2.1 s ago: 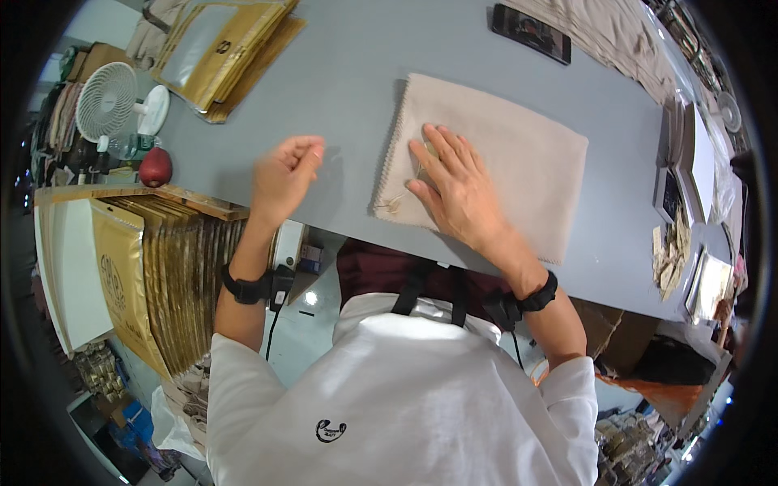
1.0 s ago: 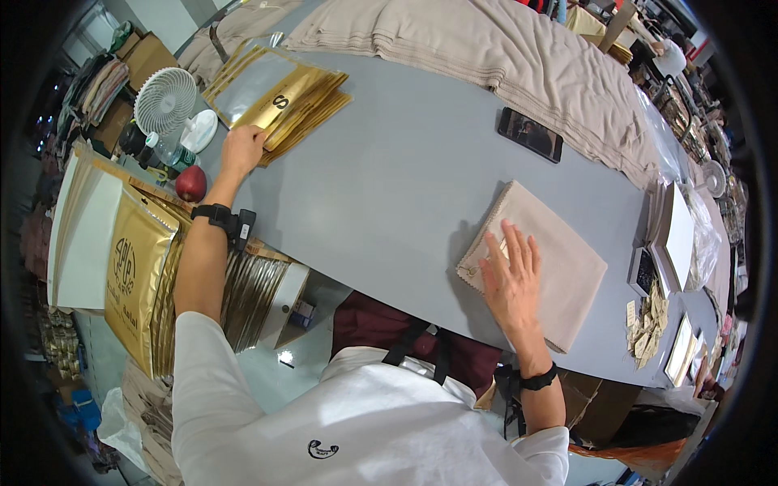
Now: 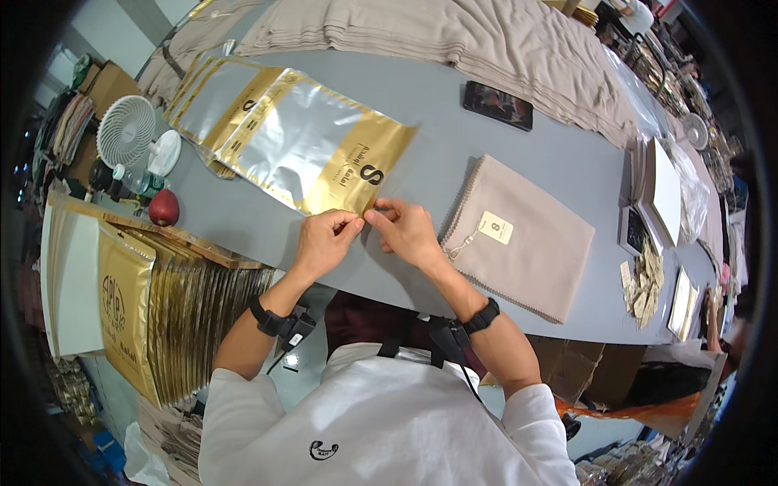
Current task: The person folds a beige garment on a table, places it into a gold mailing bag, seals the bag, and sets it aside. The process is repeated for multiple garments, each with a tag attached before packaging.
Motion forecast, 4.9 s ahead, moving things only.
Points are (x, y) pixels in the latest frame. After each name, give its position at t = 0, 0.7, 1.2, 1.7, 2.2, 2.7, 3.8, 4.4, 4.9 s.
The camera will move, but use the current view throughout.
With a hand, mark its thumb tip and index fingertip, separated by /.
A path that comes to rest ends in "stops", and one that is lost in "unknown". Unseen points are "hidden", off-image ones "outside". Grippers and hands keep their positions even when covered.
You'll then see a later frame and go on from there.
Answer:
folded beige scarf with tag: (520, 234) (511, 238) (468, 263) (464, 267) (465, 250) (472, 253) (452, 275) (448, 269) (432, 264)
gold packaging bag with clear window: (314, 146) (362, 142) (386, 143) (395, 137) (386, 136) (379, 152) (388, 163) (374, 162) (359, 160)
left hand: (357, 222)/(354, 220) (370, 222)/(382, 200) (395, 212)/(394, 207) (398, 206)/(396, 199) (385, 225)/(378, 215) (398, 249)/(395, 246) (393, 258)/(394, 252) (410, 259)/(400, 205) (385, 247)/(391, 214)
right hand: (372, 214)/(377, 212) (500, 176)/(509, 157) (437, 200)/(446, 185) (413, 231)/(413, 207) (394, 228)/(400, 212) (391, 225)/(390, 200) (378, 233)/(378, 202) (408, 222)/(410, 190) (413, 214)/(407, 187)

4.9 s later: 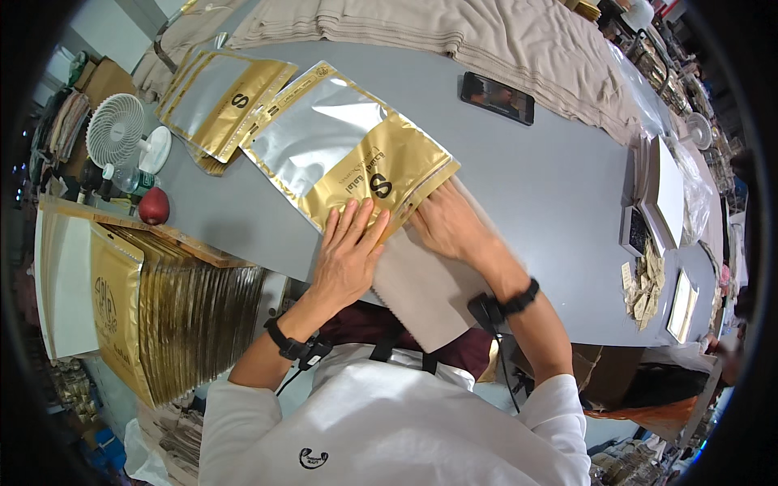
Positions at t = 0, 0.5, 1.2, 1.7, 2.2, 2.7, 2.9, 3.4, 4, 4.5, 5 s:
folded beige scarf with tag: (425, 265) (427, 257) (428, 268) (409, 270) (412, 227) (396, 161) (396, 166) (393, 177) (415, 232) (441, 256) (445, 243)
gold packaging bag with clear window: (350, 156) (356, 159) (368, 159) (369, 152) (372, 110) (390, 144) (388, 150) (389, 155) (406, 200) (353, 169) (324, 137)
left hand: (378, 246)/(384, 211) (392, 230)/(407, 203) (428, 226)/(439, 191) (382, 300)/(383, 275) (397, 230)/(399, 214) (407, 246)/(406, 237) (405, 260)/(398, 252) (373, 264)/(364, 255) (252, 157)/(308, 133) (255, 130)/(268, 135) (323, 179)/(318, 144)
right hand: (407, 211)/(401, 183) (476, 255)/(481, 229) (441, 340)/(440, 307) (449, 321)/(435, 305) (457, 286)/(428, 262) (428, 225)/(405, 195) (431, 231)/(412, 210) (431, 246)/(422, 215) (461, 277)/(470, 257) (478, 291)/(463, 282) (497, 286)/(486, 273)

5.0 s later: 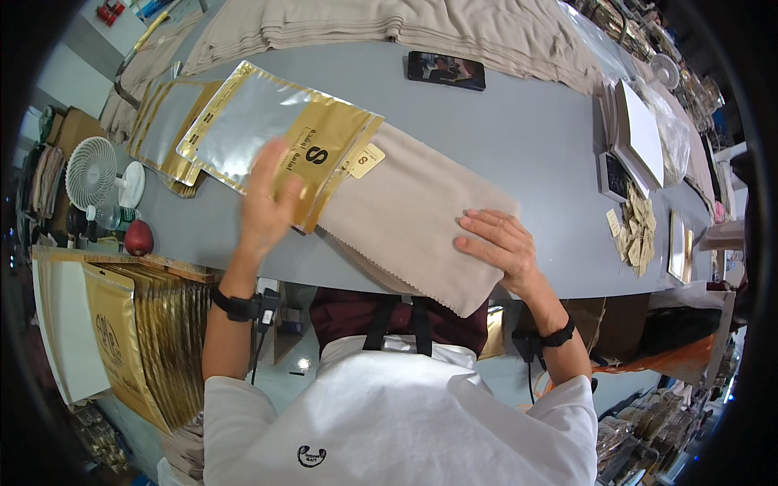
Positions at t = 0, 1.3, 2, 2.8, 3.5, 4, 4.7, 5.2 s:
folded beige scarf with tag: (413, 219) (454, 229) (466, 245) (451, 230) (450, 228) (452, 231) (450, 229) (424, 230)
gold packaging bag with clear window: (280, 140) (251, 135) (251, 135) (251, 135) (311, 115) (305, 118) (297, 125) (319, 126)
left hand: (287, 180)/(277, 149) (394, 206)/(377, 190) (424, 207)/(416, 193) (385, 191)/(377, 181) (308, 186)/(308, 173) (327, 195)/(320, 185) (324, 175)/(319, 173) (346, 180)/(340, 176)
right hand: (475, 252)/(459, 241) (430, 178)/(441, 152) (485, 197)/(480, 187) (437, 177)/(435, 145) (425, 180)/(437, 160) (385, 180)/(378, 160) (423, 172)/(435, 147) (378, 181)/(385, 157)

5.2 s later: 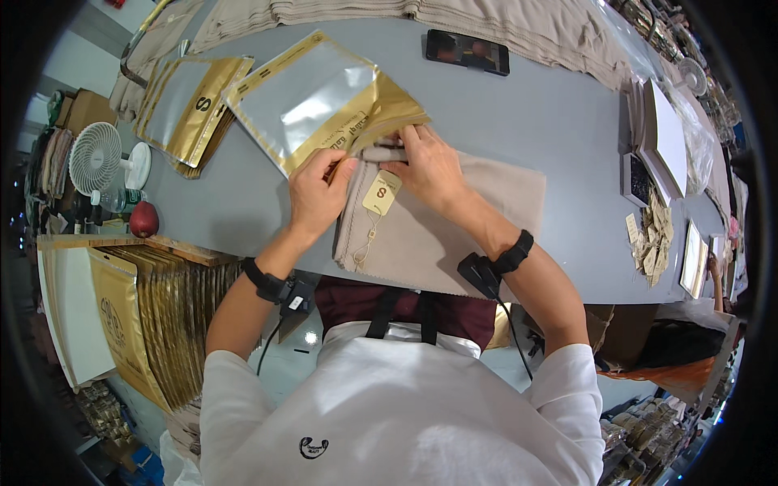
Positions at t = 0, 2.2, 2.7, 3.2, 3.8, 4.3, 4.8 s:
folded beige scarf with tag: (435, 221) (394, 201) (398, 205) (402, 217) (371, 220) (365, 194) (337, 151)
gold packaging bag with clear window: (326, 107) (316, 154) (320, 151) (321, 163) (311, 152) (312, 130) (328, 180)
left hand: (355, 164)/(349, 159) (337, 204)/(327, 171) (348, 200)/(331, 158) (300, 196)/(292, 175) (375, 270)/(366, 242) (363, 214)/(371, 199) (356, 274)/(352, 258)
right hand: (390, 165)/(398, 141) (360, 133)/(322, 117) (344, 145)/(343, 112) (443, 291)/(418, 261) (408, 275)/(381, 256) (400, 239)/(369, 218) (387, 285)/(386, 276)

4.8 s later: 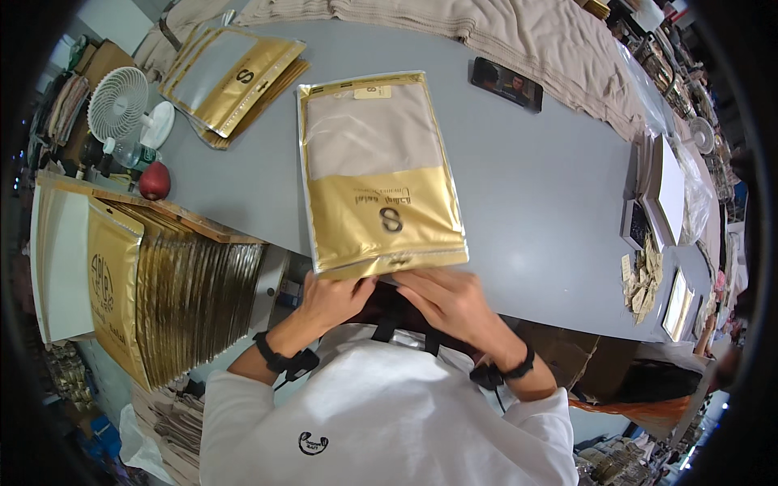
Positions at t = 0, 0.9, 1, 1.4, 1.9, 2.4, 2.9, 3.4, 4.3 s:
folded beige scarf with tag: (377, 152) (364, 168) (361, 169) (365, 166) (368, 164) (377, 172) (398, 167) hidden hidden
gold packaging bag with clear window: (379, 176) (353, 193) (352, 193) (356, 187) (359, 184) (370, 196) (408, 191) (420, 234) (171, 247)
left hand: (374, 274)/(373, 258) (371, 292)/(375, 291) (370, 291)/(373, 285) (368, 279)/(369, 274) (370, 274)/(372, 268) (312, 256)/(320, 252) (375, 300)/(381, 302) (358, 286)/(370, 289) (173, 303)/(177, 297)
right hand: (407, 288)/(407, 279) (381, 294)/(385, 315) (383, 294)/(388, 316) (384, 288)/(388, 311) (387, 288)/(390, 309) (418, 292)/(423, 315) (482, 221)/(484, 208) (432, 240)/(423, 211) (454, 209)/(448, 197)

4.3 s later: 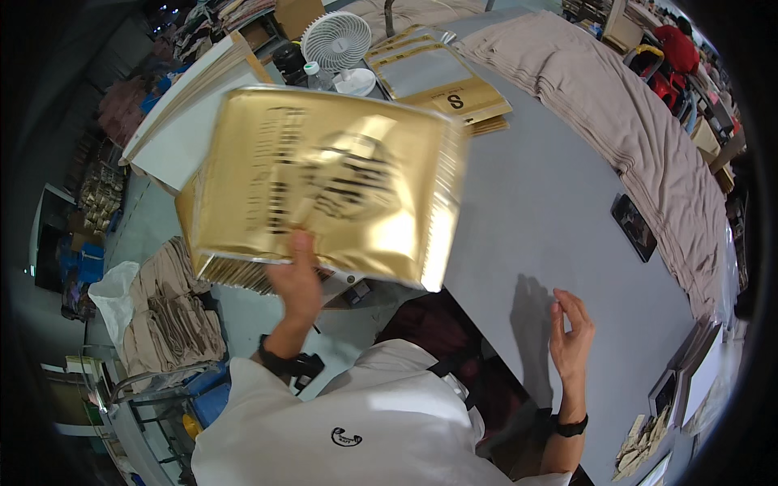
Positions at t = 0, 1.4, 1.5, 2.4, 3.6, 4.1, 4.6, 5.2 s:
large unfolded beige scarf: (626, 128) (626, 128) (626, 128) (681, 179) (681, 181) (694, 188) (707, 199) (723, 208)
left hand: (298, 230)/(300, 228) (649, 364)/(667, 324) (656, 381)/(660, 348) (655, 213)/(653, 208) (661, 192)/(647, 196) (656, 130)/(654, 141) (645, 129)/(640, 144) (694, 169)/(695, 177)
right hand: (558, 304)/(558, 292) (648, 264)/(647, 261) (657, 253)/(658, 250) (685, 219)/(686, 227) (684, 216)/(690, 204) (701, 262)/(709, 247) (728, 288)/(732, 277) unknown

